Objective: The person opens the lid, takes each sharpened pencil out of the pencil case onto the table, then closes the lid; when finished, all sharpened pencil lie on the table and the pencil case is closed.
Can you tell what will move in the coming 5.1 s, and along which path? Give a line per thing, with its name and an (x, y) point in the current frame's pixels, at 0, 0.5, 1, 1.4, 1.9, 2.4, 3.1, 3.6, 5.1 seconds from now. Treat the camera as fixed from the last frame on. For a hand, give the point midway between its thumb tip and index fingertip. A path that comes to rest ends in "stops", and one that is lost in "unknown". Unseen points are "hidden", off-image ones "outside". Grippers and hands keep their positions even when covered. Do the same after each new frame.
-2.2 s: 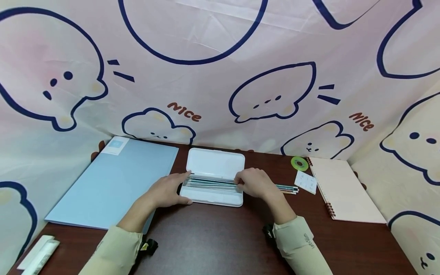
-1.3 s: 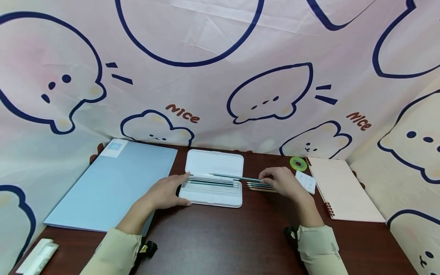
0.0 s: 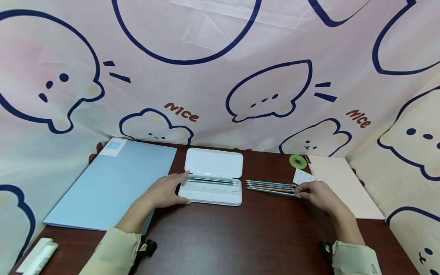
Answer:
pale yellow pencil: hidden hidden hidden hidden hidden hidden (209, 189) (216, 186) (267, 187)
right hand: (292, 194) (293, 195) (290, 190) (267, 181) (234, 179) (226, 188) (227, 192) (231, 187) (279, 187)

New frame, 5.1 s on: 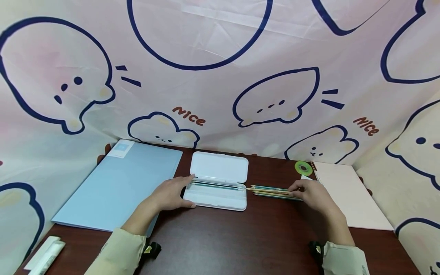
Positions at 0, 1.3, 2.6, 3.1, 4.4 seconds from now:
pale yellow pencil: (272, 192) (279, 198) stops
right hand: (285, 192) (294, 201) (274, 184) (238, 182) (234, 185)

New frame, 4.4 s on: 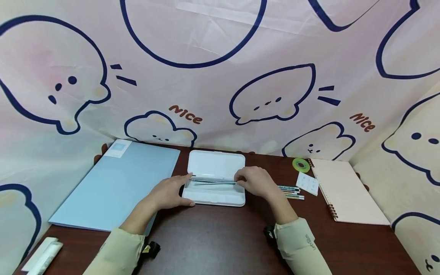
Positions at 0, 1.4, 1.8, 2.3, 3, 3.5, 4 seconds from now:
green striped pencil: (215, 183) (278, 189) (278, 197) stops
right hand: (231, 183) (291, 193) (293, 199) (292, 199) (287, 194) (249, 181) (220, 186)

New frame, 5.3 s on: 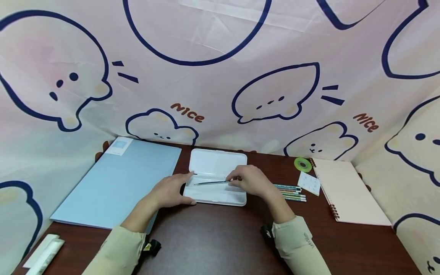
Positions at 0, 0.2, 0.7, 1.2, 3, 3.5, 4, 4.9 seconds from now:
dark blue pencil: (219, 183) (231, 179) (258, 180) (275, 189) (279, 198) (279, 198) (280, 198) (283, 200)
right hand: (224, 183) (236, 180) (261, 181) (279, 190) (285, 200) (285, 200) (287, 200) (275, 186)

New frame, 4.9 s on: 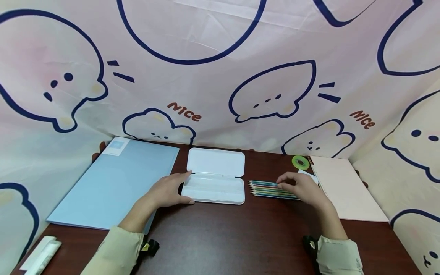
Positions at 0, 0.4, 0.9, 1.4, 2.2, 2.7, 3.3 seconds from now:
white pencil case with hinged lid: (214, 176) (214, 176) (214, 176) (215, 175) (213, 186) stops
right hand: (272, 184) (251, 170) (241, 158) (239, 153) (233, 178) (227, 188) (226, 187)

